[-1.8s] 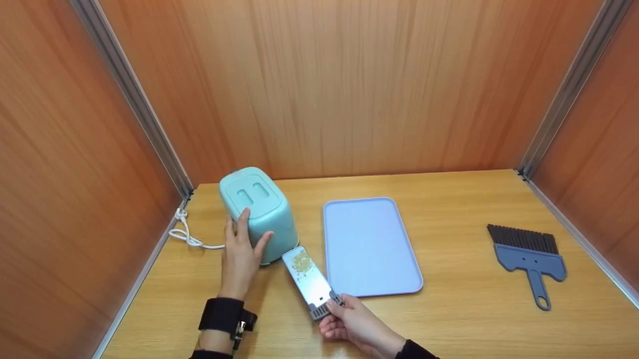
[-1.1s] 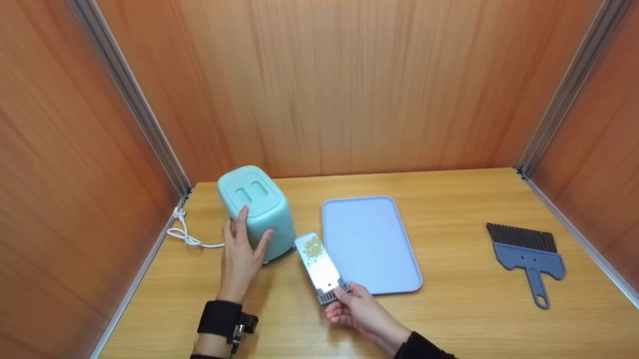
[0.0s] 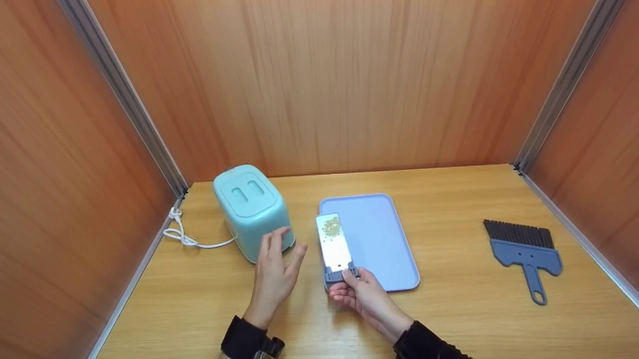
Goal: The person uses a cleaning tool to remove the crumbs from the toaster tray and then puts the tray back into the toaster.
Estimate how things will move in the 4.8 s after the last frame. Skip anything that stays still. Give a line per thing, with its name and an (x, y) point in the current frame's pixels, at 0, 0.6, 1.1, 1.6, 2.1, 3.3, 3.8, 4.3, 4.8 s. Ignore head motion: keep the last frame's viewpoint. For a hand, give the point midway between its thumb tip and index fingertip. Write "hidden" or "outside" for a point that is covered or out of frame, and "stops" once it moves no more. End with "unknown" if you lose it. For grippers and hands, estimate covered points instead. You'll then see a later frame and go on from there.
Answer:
left hand: (293, 236) (321, 251) (326, 253) (327, 254) (327, 254) (323, 257) (316, 255) stops
right hand: (339, 273) (333, 271) (329, 270) (328, 268) (327, 268) (322, 276) (340, 279) (398, 257) (456, 240)

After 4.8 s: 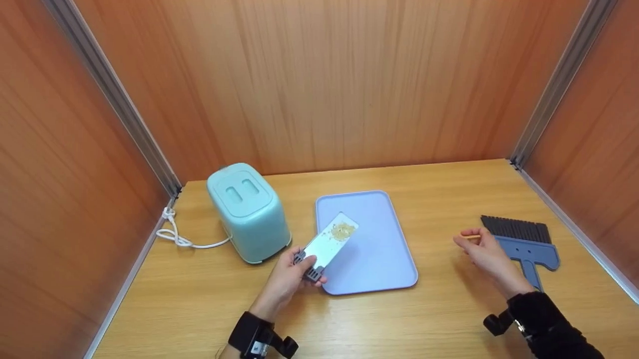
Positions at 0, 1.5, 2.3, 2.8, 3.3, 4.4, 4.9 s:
blue hand brush with black bristles: (524, 249) (522, 249) (524, 249) (531, 245) (530, 246) (503, 229) (447, 223)
right hand: (454, 237) (521, 275) (533, 271) (541, 261) (537, 264) (512, 247) (455, 241)

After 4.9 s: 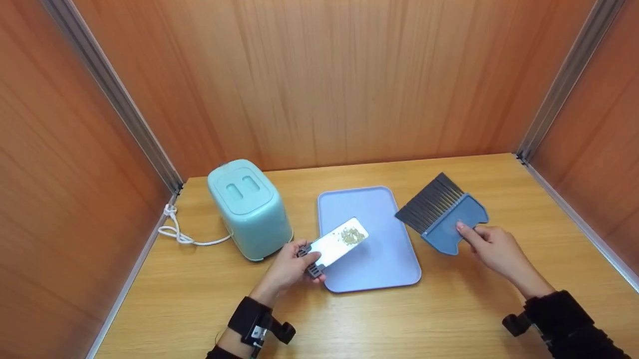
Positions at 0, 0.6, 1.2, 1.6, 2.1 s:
blue hand brush with black bristles: (451, 220) (384, 228) (372, 234) (376, 232) (382, 229)
right hand: (460, 239) (394, 243) (383, 248) (386, 247) (391, 244)

